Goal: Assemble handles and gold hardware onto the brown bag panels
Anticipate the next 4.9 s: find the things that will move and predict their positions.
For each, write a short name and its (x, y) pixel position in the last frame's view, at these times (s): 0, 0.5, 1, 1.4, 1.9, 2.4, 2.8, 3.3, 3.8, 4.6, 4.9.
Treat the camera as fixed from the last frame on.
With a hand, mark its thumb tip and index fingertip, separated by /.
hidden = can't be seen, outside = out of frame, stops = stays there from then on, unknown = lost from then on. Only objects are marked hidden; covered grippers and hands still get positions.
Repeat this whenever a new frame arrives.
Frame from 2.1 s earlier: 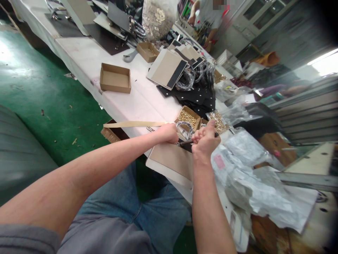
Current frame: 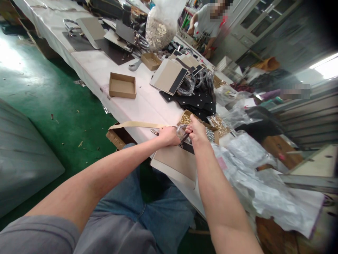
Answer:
dark-handled metal hand tool: (188, 134) (189, 136) (190, 138) (193, 139) (190, 139) (190, 140) (203, 143) (195, 141) (195, 141) (211, 145) (216, 165)

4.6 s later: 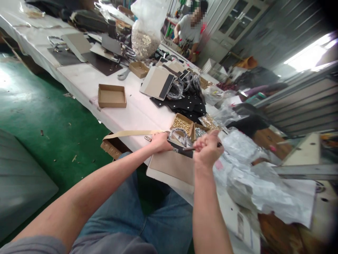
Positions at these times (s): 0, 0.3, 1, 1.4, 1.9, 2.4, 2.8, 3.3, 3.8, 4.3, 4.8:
brown bag panel with beige backing and wrapped handle: (172, 164) (175, 165) (189, 183) (190, 197) (190, 199) (186, 202) (184, 198) (187, 208) (191, 187) (186, 163) (182, 160)
dark-handled metal hand tool: (202, 147) (210, 166) (223, 185) (221, 185) (219, 185) (217, 185) (206, 172) (197, 169) (232, 177) (198, 162) (191, 154)
left hand: (172, 148)/(169, 139) (176, 147)/(173, 139) (176, 186)/(180, 176) (163, 202)/(180, 179) (168, 206)/(183, 184) (180, 209)/(185, 207) (178, 195)/(177, 193) (178, 194)/(179, 192) (182, 174)/(181, 175) (180, 156)/(179, 153) (178, 154)/(178, 155)
right hand: (217, 129)/(207, 145) (198, 155)/(202, 165) (199, 176)/(207, 174) (206, 201)/(214, 203) (208, 204)/(216, 205) (193, 180)/(202, 173) (185, 172)/(192, 166) (180, 171)/(188, 165) (205, 160)/(215, 170) (225, 157)/(208, 171) (203, 142)/(198, 159)

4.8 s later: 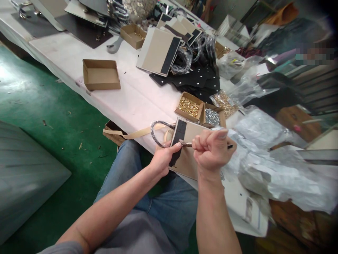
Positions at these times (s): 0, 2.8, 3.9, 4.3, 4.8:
brown bag panel with beige backing and wrapped handle: (188, 150) (186, 137) (189, 146) stops
dark-handled metal hand tool: (201, 145) (212, 147) (200, 135) (206, 138) (204, 137)
left hand: (184, 143)/(184, 144) (182, 137)/(183, 146) (187, 137)/(182, 142) stops
right hand: (222, 130)/(210, 151) (267, 134)/(236, 152) (219, 114)/(213, 136) (252, 127)/(227, 144) (241, 121)/(224, 139)

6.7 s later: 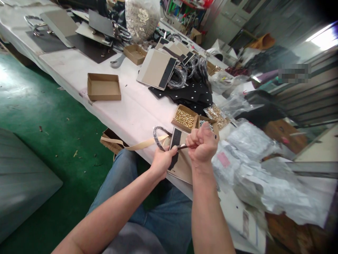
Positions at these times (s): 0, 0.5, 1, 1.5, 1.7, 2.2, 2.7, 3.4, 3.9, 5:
brown bag panel with beige backing and wrapped handle: (182, 158) (184, 158) (182, 158) (185, 159) (184, 158) (184, 158) (181, 158) (181, 161) (192, 164) (232, 234)
dark-handled metal hand tool: (190, 145) (195, 148) (192, 147) (200, 149) (198, 151) (199, 151) (194, 146) (189, 144) (247, 182) (206, 188)
left hand: (182, 145)/(177, 153) (179, 146)/(178, 150) (179, 144)/(176, 151) (180, 145)/(178, 149) (180, 145)/(177, 150) (179, 146)/(177, 152) (177, 146)/(177, 151) (178, 145)/(178, 146) (190, 156)/(186, 155) (196, 240)/(239, 231)
right hand: (208, 123)/(203, 142) (225, 132)/(213, 151) (205, 126)/(201, 146) (235, 136)/(219, 153) (237, 143)/(219, 158) (233, 143)/(216, 158) (218, 128)/(207, 147) (200, 121)/(196, 142) (248, 180)/(252, 195) (237, 242)/(222, 190)

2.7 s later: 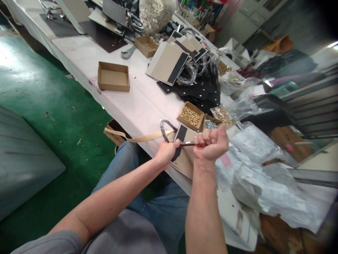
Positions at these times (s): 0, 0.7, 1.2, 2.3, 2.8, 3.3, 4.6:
brown bag panel with beige backing and wrapped handle: (186, 152) (186, 155) (196, 158) (233, 221) (207, 220) outside (178, 157)
dark-handled metal hand tool: (198, 143) (193, 141) (247, 184) (206, 185) (221, 196) (275, 239) (243, 207)
left hand: (183, 140)/(182, 145) (184, 139)/(183, 140) (195, 150)/(190, 149) (197, 224)/(243, 216) (177, 224)/(202, 216) outside (179, 132)/(171, 130)
right hand: (229, 124)/(214, 143) (211, 115)/(204, 137) (251, 178)/(252, 193) (236, 229)/(227, 182) (233, 245)/(245, 231) outside (198, 144)/(207, 139)

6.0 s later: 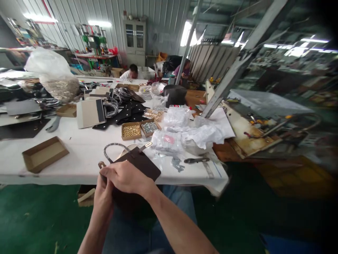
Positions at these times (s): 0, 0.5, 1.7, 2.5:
crumpled white plastic bag: (195, 143) (193, 142) (203, 145) (202, 144)
left hand: (112, 174)/(109, 166) (108, 171)/(101, 165) (117, 157)/(115, 155) (115, 156)/(114, 155)
right hand: (98, 175)/(106, 181) (193, 141)/(196, 143) (203, 145)/(200, 145) (197, 128)/(197, 130)

